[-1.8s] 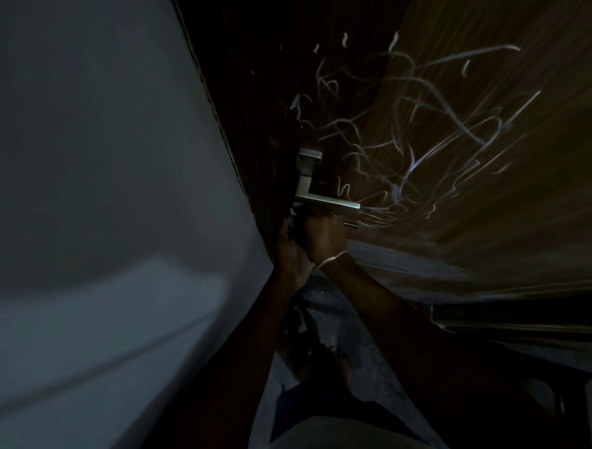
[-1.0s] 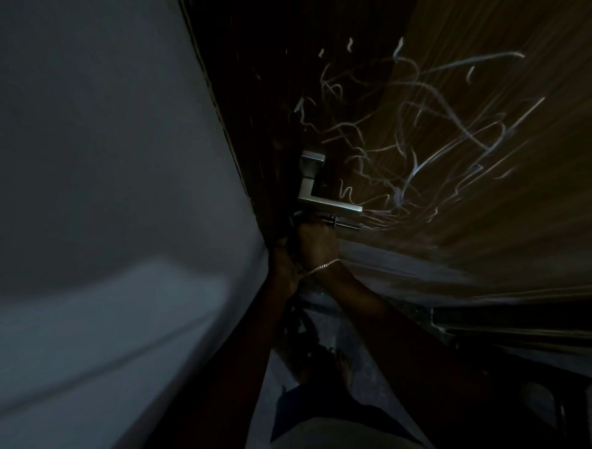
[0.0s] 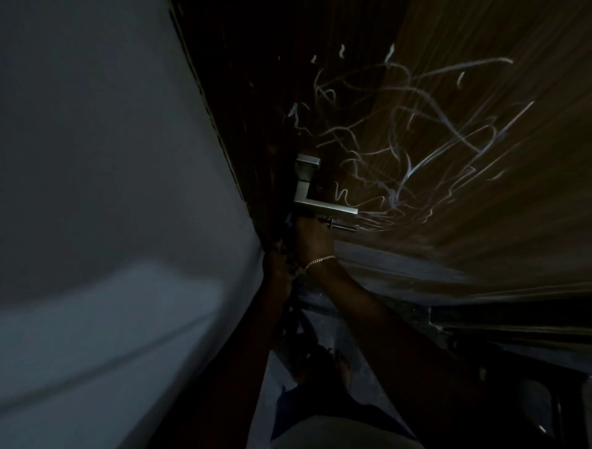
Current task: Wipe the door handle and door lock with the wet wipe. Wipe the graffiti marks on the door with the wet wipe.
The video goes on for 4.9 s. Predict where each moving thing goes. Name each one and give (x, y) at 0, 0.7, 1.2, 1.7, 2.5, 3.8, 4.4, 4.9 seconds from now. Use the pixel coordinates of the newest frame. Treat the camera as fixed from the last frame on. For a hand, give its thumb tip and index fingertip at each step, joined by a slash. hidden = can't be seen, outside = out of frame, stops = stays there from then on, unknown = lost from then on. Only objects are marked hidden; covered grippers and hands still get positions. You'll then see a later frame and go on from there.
small white wet wipe: (290, 220) (324, 228) (333, 230) (351, 239) (358, 226) (309, 79) (318, 59) (376, 69)
left hand: (282, 242)/(295, 244) (283, 242)/(299, 248) (290, 239)/(305, 244) (297, 238)/(310, 244) (354, 232)/(349, 216) (286, 153)/(304, 146) (283, 141)/(303, 134) (295, 148)/(315, 144)
right hand: (299, 226)/(298, 224) (328, 231)/(326, 231) (335, 228)/(336, 226) (359, 240)/(358, 236) (365, 243)/(372, 217) (317, 101)/(314, 78) (330, 87)/(326, 62) (382, 91)/(382, 69)

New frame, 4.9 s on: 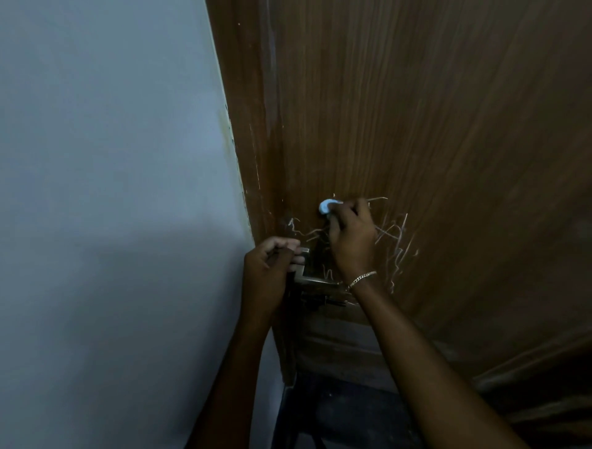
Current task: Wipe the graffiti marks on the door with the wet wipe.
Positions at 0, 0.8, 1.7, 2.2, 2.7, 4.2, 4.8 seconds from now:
small white wet wipe: (328, 206) (340, 204) (375, 216) (392, 203) (397, 220) (392, 234) (395, 227)
left hand: (289, 245)/(299, 242) (301, 251)/(311, 249) (320, 241)/(326, 242) (323, 236)/(325, 229) (338, 235)/(340, 230) (340, 244)/(342, 240) (320, 241)/(323, 237)
right hand: (333, 216)/(331, 206) (338, 213)/(343, 206) (377, 222)/(375, 217) (396, 208)/(395, 203) (401, 226)/(398, 221) (397, 241)/(395, 236) (398, 234)/(397, 229)

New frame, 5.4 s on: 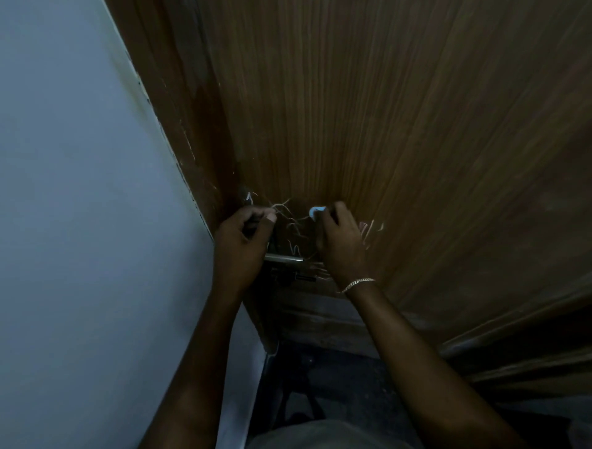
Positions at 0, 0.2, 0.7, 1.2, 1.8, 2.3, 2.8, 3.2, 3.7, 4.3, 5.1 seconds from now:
small white wet wipe: (317, 213) (326, 193) (290, 193) (285, 209) (270, 187) (252, 193) (257, 209) (255, 211) (279, 214) (296, 202) (322, 219)
left hand: (268, 215)/(274, 212) (262, 220)/(266, 216) (250, 213)/(256, 209) (245, 212)/(250, 209) (230, 217)/(236, 215) (226, 212)/(232, 211) (230, 213)/(237, 212) (233, 219)/(240, 218) (236, 219)/(242, 218) (234, 221)/(240, 220) (246, 220)/(254, 222)
right hand: (320, 222)/(320, 213) (329, 197)/(328, 194) (290, 208)/(290, 196) (290, 224)/(287, 210) (269, 201)/(269, 188) (256, 212)/(254, 196) (261, 224)/(256, 209) (257, 225)/(253, 209) (280, 226)/(279, 212) (295, 216)/(295, 201) (325, 229)/(323, 219)

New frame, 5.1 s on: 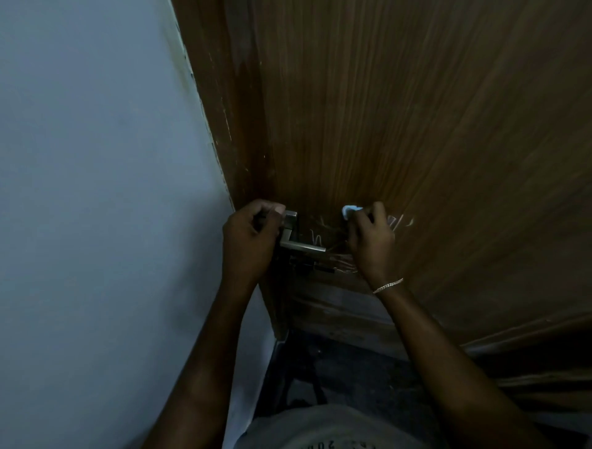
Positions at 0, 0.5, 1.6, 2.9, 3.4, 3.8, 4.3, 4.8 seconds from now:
small white wet wipe: (351, 211) (366, 203) (368, 224) (407, 225) (414, 219) (408, 223) (378, 228) (372, 239)
left hand: (278, 206)/(285, 208) (288, 206)/(294, 208) (301, 210)/(306, 210) (314, 215)/(319, 214) (308, 215)/(314, 213) (303, 216)/(309, 216) stops
right hand: (353, 221)/(352, 211) (368, 212)/(366, 202) (372, 232)/(371, 223) (410, 232)/(408, 225) (419, 224)/(418, 219) (409, 229)/(409, 226) (380, 236)/(379, 229) (375, 246)/(374, 242)

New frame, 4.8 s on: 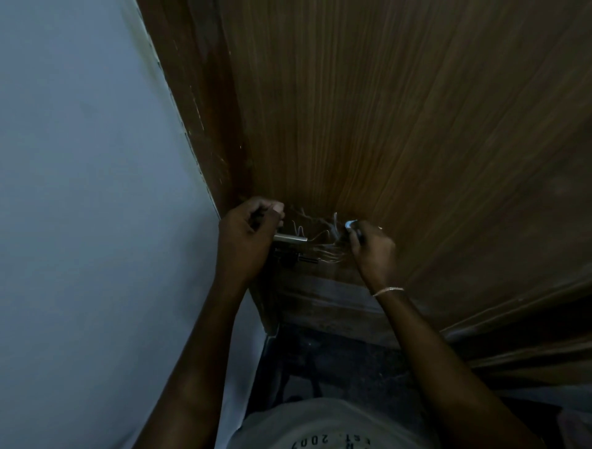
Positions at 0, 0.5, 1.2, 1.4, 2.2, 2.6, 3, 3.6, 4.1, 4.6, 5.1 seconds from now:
small white wet wipe: (351, 226) (350, 220) (316, 220) (324, 209) (292, 202) (289, 209) (286, 211) (289, 226) (305, 225) (310, 227) (301, 224)
left hand: (276, 205)/(283, 205) (262, 205)/(270, 206) (264, 206)/(272, 206) (247, 206)/(255, 207) (240, 209)/(246, 210) (236, 208)/(243, 209) (234, 209)/(242, 211) (243, 207)/(251, 209) (241, 208)/(248, 211) (250, 206)/(257, 207) (250, 210)/(258, 211)
right hand: (354, 232)/(353, 228) (353, 223)/(355, 224) (319, 224)/(320, 225) (323, 210)/(326, 213) (295, 209)/(295, 203) (296, 217)/(294, 212) (293, 215)/(293, 217) (293, 222)/(299, 229) (307, 222)/(313, 228) (316, 236)/(312, 224) (308, 231)/(306, 226)

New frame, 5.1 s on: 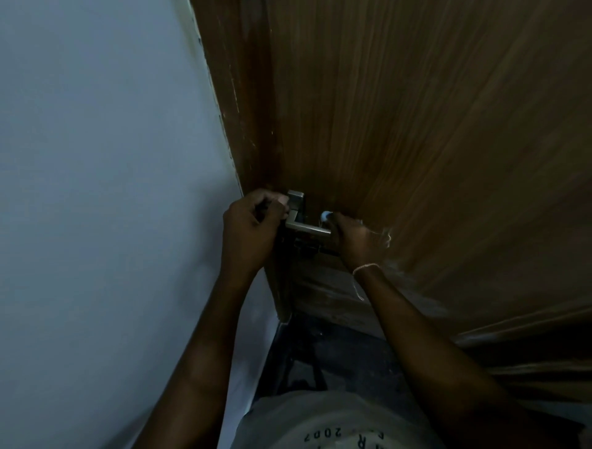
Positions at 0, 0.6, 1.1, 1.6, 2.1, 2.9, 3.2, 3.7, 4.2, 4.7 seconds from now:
small white wet wipe: (327, 217) (363, 222) (369, 226) (378, 241) (379, 236) (356, 232) (331, 232) (314, 219) (307, 220) (307, 224)
left hand: (280, 198)/(287, 200) (290, 198)/(298, 199) (292, 199)/(299, 201) (303, 198)/(309, 200) (291, 204)/(297, 208) (273, 205)/(281, 204) (272, 206)/(280, 208) (264, 221)/(272, 225) (267, 230)/(275, 234) (267, 233)/(273, 239)
right hand: (333, 224)/(331, 219) (368, 226)/(368, 224) (375, 233)/(375, 226) (381, 243)/(383, 240) (384, 240)/(383, 239) (361, 236)/(357, 234) (334, 238)/(330, 235) (316, 229)/(316, 217) (309, 229)/(311, 220) (309, 235)/(312, 227)

